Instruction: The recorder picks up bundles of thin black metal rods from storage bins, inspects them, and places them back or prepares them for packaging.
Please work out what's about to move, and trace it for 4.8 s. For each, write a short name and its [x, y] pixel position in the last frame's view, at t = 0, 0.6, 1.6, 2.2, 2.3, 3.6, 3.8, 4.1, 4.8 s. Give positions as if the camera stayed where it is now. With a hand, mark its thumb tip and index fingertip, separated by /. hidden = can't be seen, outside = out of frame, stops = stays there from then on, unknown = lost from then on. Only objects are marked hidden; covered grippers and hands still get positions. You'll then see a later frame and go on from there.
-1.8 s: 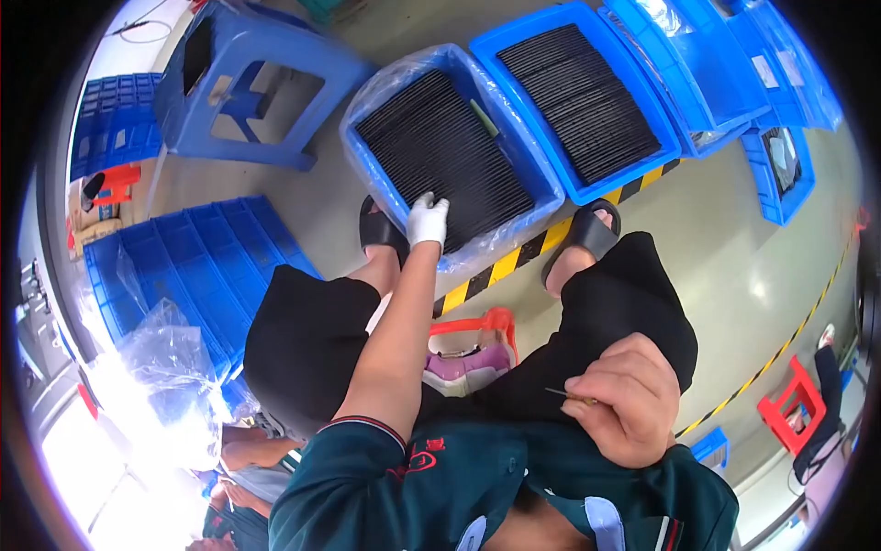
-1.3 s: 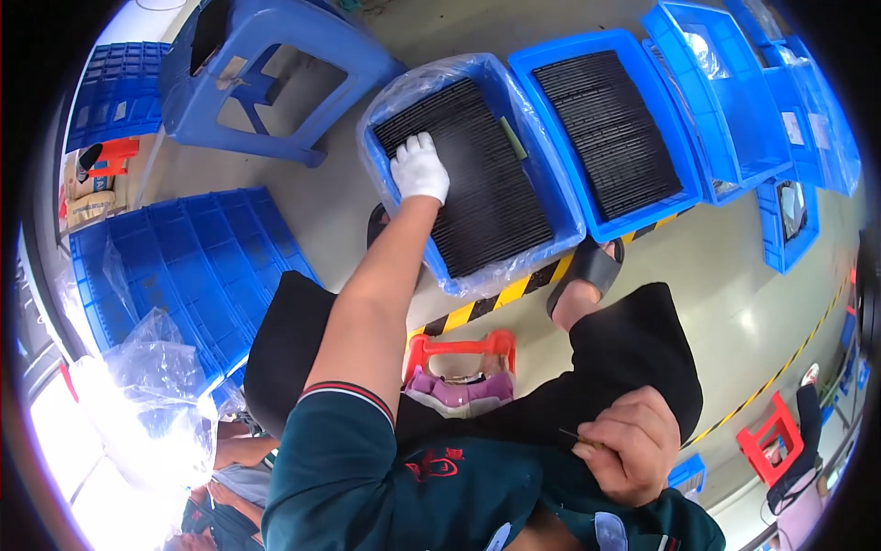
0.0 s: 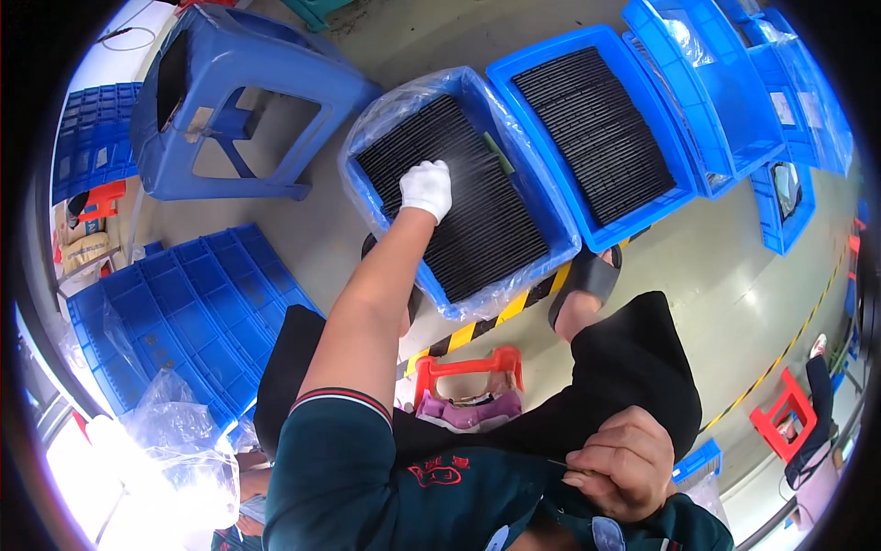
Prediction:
bundle of thin black metal rods: hidden [439, 201] [341, 350] [406, 414] [417, 417] [424, 373] [411, 366] [322, 338] [271, 396]
single thin black metal rod: hidden hidden hidden hidden hidden hidden [450, 326] [528, 183] [521, 190]
left hand: [437, 177]/[435, 175] [453, 199]/[462, 176] [336, 367]/[363, 365] [411, 426]/[465, 390] [427, 435]/[485, 393] [437, 388]/[478, 359] [417, 365]/[452, 341] [321, 322]/[341, 303] [251, 377]/[265, 348]
right hand: [561, 478]/[575, 456] [565, 449]/[578, 445] [523, 320]/[500, 313] [481, 340]/[447, 297] [458, 351]/[427, 312] [372, 250]/[379, 222] [376, 211]/[379, 196] [567, 72]/[571, 68] [534, 179]/[538, 180]

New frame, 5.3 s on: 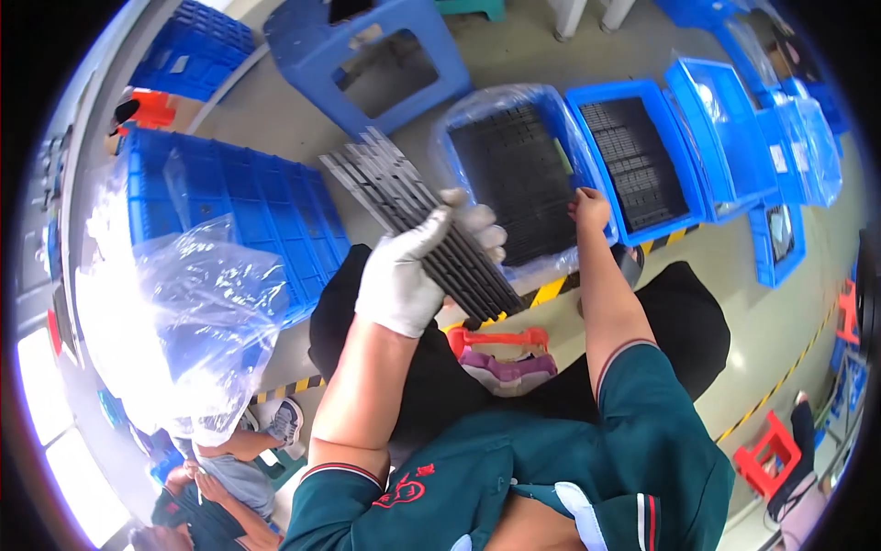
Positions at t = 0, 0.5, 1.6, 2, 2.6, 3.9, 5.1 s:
bundle of thin black metal rods: [424, 231] [530, 263] [560, 304] [564, 307] [565, 307] [564, 308] [562, 293]
left hand: [438, 210]/[460, 195] [553, 262]/[579, 254] [587, 292]/[605, 297] [585, 295]/[613, 295] [588, 301]/[612, 297] [589, 311]/[611, 294] [590, 302]/[614, 280]
right hand: [577, 186]/[578, 186] [498, 77]/[470, 75] [528, 168]/[524, 159] [537, 169]/[528, 161] [539, 168]/[534, 160] [539, 168]/[531, 158] [543, 139]/[538, 126]

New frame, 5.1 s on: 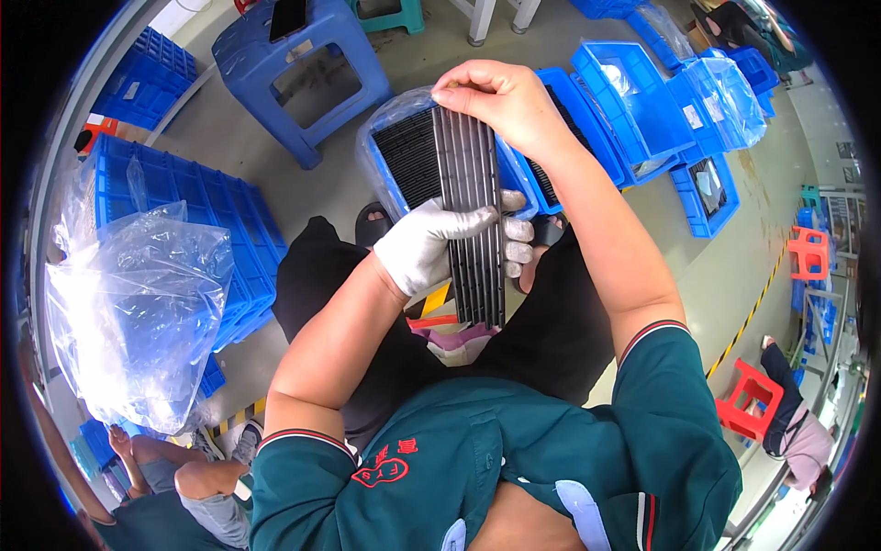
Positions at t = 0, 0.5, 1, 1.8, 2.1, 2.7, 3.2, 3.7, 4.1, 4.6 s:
bundle of thin black metal rods: [471, 215] [465, 209] [464, 210] [463, 206] [463, 205] [459, 204] [376, 131] [366, 121] [366, 122] [398, 148]
left hand: [494, 210]/[519, 203] [485, 204]/[505, 190] [485, 208]/[505, 188] unknown
right hand: [439, 98]/[436, 92] [438, 98]/[437, 94] [431, 101]/[436, 96] [445, 91]/[441, 89] [445, 90]/[443, 88] [441, 86]/[441, 84] [494, 56]/[479, 58] [465, 67]/[447, 75] [461, 78]/[442, 84] [468, 83]/[463, 68]

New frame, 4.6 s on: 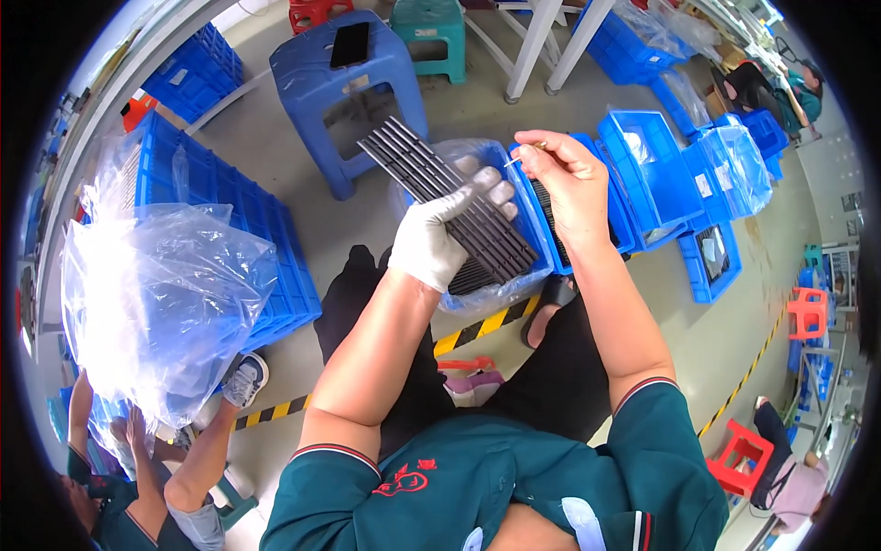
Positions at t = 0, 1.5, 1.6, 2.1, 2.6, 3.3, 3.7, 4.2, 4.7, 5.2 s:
bundle of thin black metal rods: [449, 200] [472, 213] stops
small metal pin tool: [512, 161] [483, 177] [485, 177] [484, 179] [483, 186] hidden hidden hidden [475, 179] hidden
left hand: [466, 185]/[470, 163] [498, 209]/[504, 190] [497, 210]/[503, 189] [495, 210]/[503, 191] [497, 210]/[501, 191] [489, 211]/[495, 193] [495, 219]/[497, 209] [493, 214]/[494, 203] [494, 206]/[499, 187] [494, 210]/[499, 193]
right hand: [520, 152]/[517, 138] [490, 174]/[492, 164] [490, 174]/[492, 164] [491, 178]/[493, 167] [492, 186]/[493, 174] [480, 191]/[485, 181] [472, 200]/[478, 193] [477, 196]/[482, 189] [486, 178]/[490, 171] [480, 186]/[483, 177]

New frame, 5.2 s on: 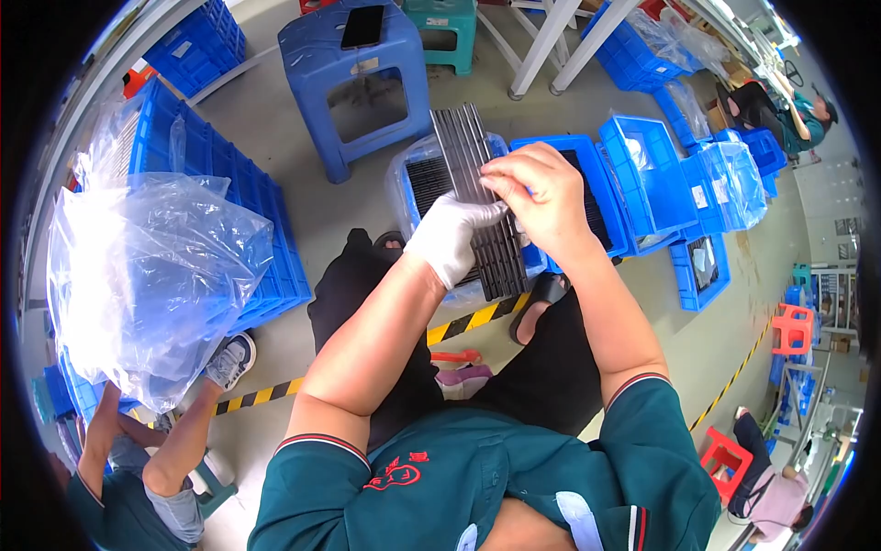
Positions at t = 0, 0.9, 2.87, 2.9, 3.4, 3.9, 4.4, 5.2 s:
left hand: [501, 203]/[506, 186] [504, 203]/[510, 191] [504, 207]/[509, 188] [504, 207]/[508, 188] [506, 209]/[507, 197] [504, 220]/[511, 202] [507, 223]/[511, 209] [501, 212]/[507, 196]
right hand: [491, 178]/[495, 169] [503, 173]/[517, 174] [487, 181]/[493, 173] [486, 181]/[493, 174] [483, 190]/[489, 182] [483, 194]/[488, 188] [486, 193]/[496, 188] [482, 184]/[491, 182]

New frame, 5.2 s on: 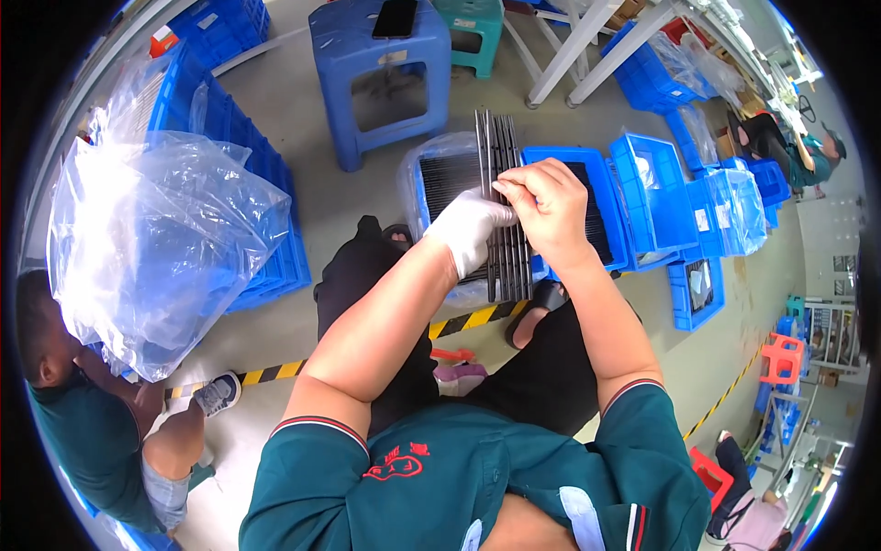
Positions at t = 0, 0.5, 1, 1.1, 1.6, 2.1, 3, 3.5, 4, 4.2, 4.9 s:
bundle of thin black metal rods: [504, 207] [506, 208] [501, 207] [498, 207] [496, 203] [499, 204] [489, 203] [463, 183] stops
small metal pin tool: hidden hidden hidden hidden [495, 172] [491, 176] [518, 164] [506, 186] [492, 193] stops
left hand: [516, 212]/[522, 198] [515, 211]/[523, 198] [508, 207]/[516, 196] [508, 205]/[516, 195] [514, 199]/[522, 186] [517, 201]/[524, 186] [510, 190]/[516, 182] [470, 155]/[488, 155] [474, 164]/[485, 160] [472, 161]/[485, 163] [476, 161]/[491, 160]
right hand: [502, 183]/[511, 181] [505, 183]/[514, 185] [497, 177]/[513, 183] [496, 180]/[509, 183] [514, 167]/[523, 167] [503, 174]/[513, 170] [527, 169]/[539, 169] [517, 189]/[527, 185] [497, 201]/[505, 196] [499, 193]/[512, 190] [501, 194]/[512, 189]

